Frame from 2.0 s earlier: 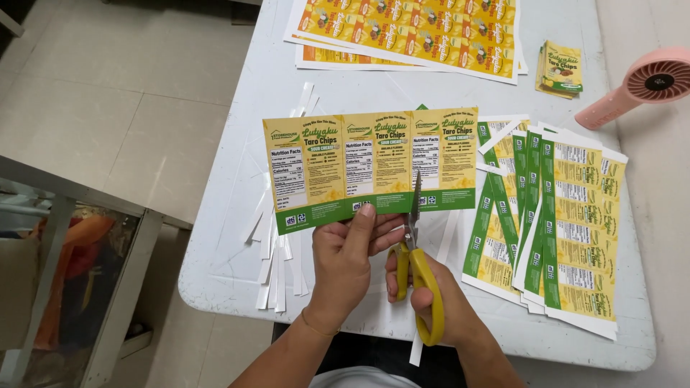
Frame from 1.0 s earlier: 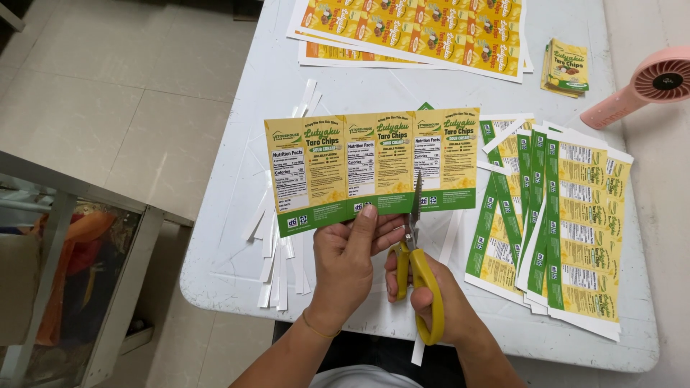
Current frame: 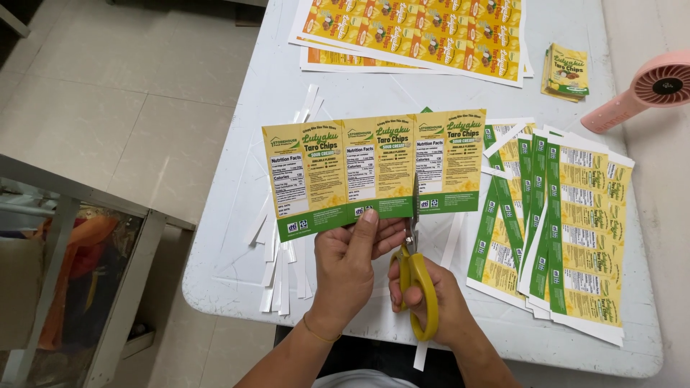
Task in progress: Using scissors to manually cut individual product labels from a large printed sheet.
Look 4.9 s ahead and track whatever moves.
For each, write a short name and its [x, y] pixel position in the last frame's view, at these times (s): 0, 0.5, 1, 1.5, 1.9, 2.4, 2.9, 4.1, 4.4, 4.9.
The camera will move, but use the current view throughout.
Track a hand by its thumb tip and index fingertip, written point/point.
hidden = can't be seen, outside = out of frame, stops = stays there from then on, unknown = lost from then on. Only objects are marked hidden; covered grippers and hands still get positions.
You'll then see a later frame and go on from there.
yellow-handled scissors: [413, 259] [414, 260] [423, 258] [423, 257] [420, 255] [425, 261] [425, 261] [413, 242] [426, 238] [434, 265]
short taro chips label strip: [376, 172] [379, 172] [393, 183] [394, 184] [394, 185] [397, 200] [399, 204] [349, 208] [350, 233] [366, 152]
single taro chips label: hidden hidden hidden hidden hidden hidden hidden [448, 156] [452, 133] [452, 133]
left hand: [375, 212]/[395, 206] [378, 215]/[394, 205] [370, 218]/[368, 203] [372, 220]/[369, 203] [371, 219]/[369, 204] [375, 232]/[375, 214] [376, 236]/[379, 219] [360, 234]/[352, 214] [356, 260]/[352, 241] [346, 190]/[351, 176]
right hand: [415, 296]/[389, 279] [408, 297]/[391, 279] [432, 296]/[396, 274] [429, 295]/[396, 275] [420, 291]/[399, 275] [430, 289]/[399, 273] [425, 290]/[402, 273] [403, 258]/[394, 266] [387, 270]/[395, 259] [455, 302]/[402, 284]

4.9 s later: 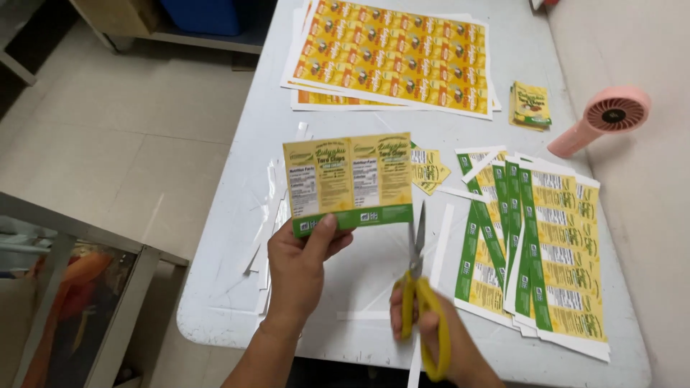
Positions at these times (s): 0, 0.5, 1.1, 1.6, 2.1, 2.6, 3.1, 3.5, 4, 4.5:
yellow-handled scissors: [417, 287] [402, 288] [399, 285] [400, 285] [399, 284] [401, 283] [405, 291] [409, 296] [409, 293] [410, 299]
short taro chips label strip: [349, 183] [389, 191] [392, 195] [395, 196] [394, 196] [396, 196] [401, 205] [407, 223] [406, 222] [410, 237]
left hand: [332, 218]/[337, 205] [368, 227]/[375, 217] [373, 230]/[376, 223] [375, 232]/[378, 222] [376, 230]/[379, 224] [376, 232]/[380, 223] [361, 212]/[366, 208] [368, 224]/[375, 230] [369, 225]/[376, 230] [373, 237]/[380, 239]
right hand: [436, 319]/[389, 307] [411, 325]/[377, 306] [407, 317]/[376, 306] [405, 316]/[377, 306] [402, 316]/[380, 308] [395, 318]/[383, 309] [398, 322]/[390, 317] [414, 325]/[389, 316] [400, 319]/[392, 316] [412, 319]/[391, 313]

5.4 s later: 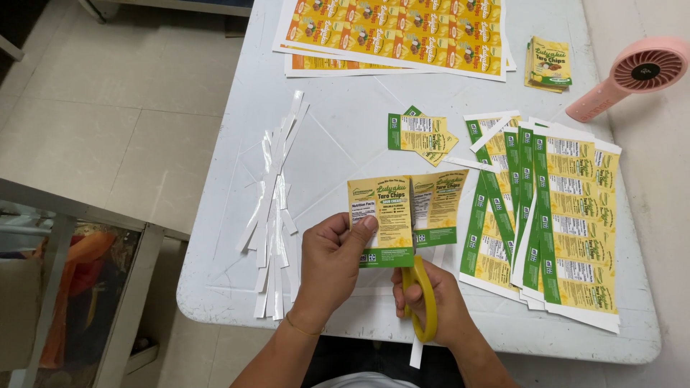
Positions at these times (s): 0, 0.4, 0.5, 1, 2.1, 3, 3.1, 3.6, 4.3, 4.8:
yellow-handled scissors: [416, 272] [410, 263] [408, 252] [478, 289] [544, 295] [658, 310] [663, 311] outside [648, 329] [577, 295]
short taro chips label strip: [405, 218] [394, 213] [373, 216] [346, 188] [402, 114] [402, 105] stops
single taro chips label: hidden hidden [425, 183] [435, 140] stops
long four-label taro chips strip: [567, 224] [567, 224] [567, 224] [567, 224] [567, 224] [568, 220] [567, 221] [579, 218] [568, 278] [466, 264]
left hand: [373, 219]/[382, 219] [367, 214]/[375, 217] [366, 213]/[373, 216] [341, 185]/[349, 176] [417, 143]/[376, 109] [567, 327]/[563, 259] [567, 326]/[562, 257] [555, 289]/[559, 294] [562, 363]/[567, 341] [458, 293]/[468, 278]
right hand: [413, 289]/[392, 279] [390, 276]/[396, 285] [390, 270]/[395, 282] [506, 321]/[455, 317] [570, 328]/[518, 309] [617, 315]/[633, 315] [616, 314]/[629, 314] [638, 324]/[649, 335] [588, 336]/[600, 334] [523, 321]/[534, 306]

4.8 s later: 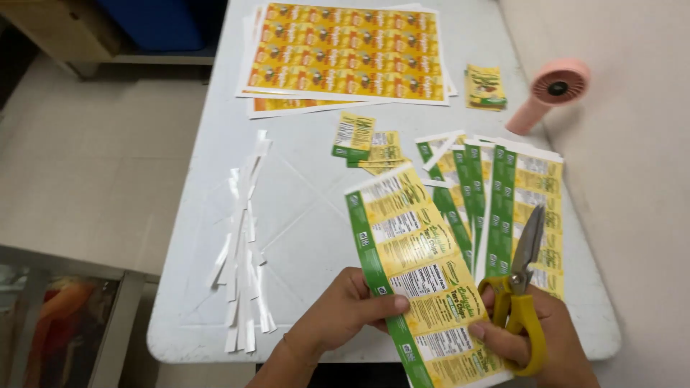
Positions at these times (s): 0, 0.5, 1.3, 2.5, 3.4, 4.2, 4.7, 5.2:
yellow-handled scissors: [517, 293] [439, 324] [364, 285] [364, 277] stops
long four-label taro chips strip: [423, 275] [164, 216] [218, 208] [211, 227] stops
left hand: [403, 301]/[415, 287] [232, 240]/[212, 209] [258, 227]/[244, 203] [261, 244]/[237, 217] stops
right hand: [474, 324]/[483, 308] [430, 333]/[434, 369] [373, 325]/[349, 304] [375, 319]/[349, 296] [373, 320]/[347, 296] [370, 319]/[348, 297] [362, 313]/[350, 301] [360, 315]/[355, 304]

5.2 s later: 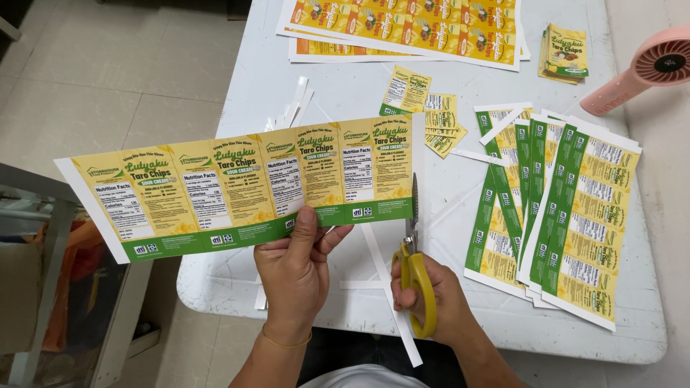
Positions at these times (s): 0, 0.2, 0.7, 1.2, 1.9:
yellow-handled scissors: [412, 254] [412, 254] [413, 258] [412, 259] [417, 268]
long four-label taro chips strip: [251, 186] [251, 186] [263, 195] [262, 204] [268, 216]
left hand: [308, 213]/[284, 180] [308, 213]/[286, 180] [311, 223]/[297, 194] [312, 231]/[289, 198] [315, 242]/[298, 211]

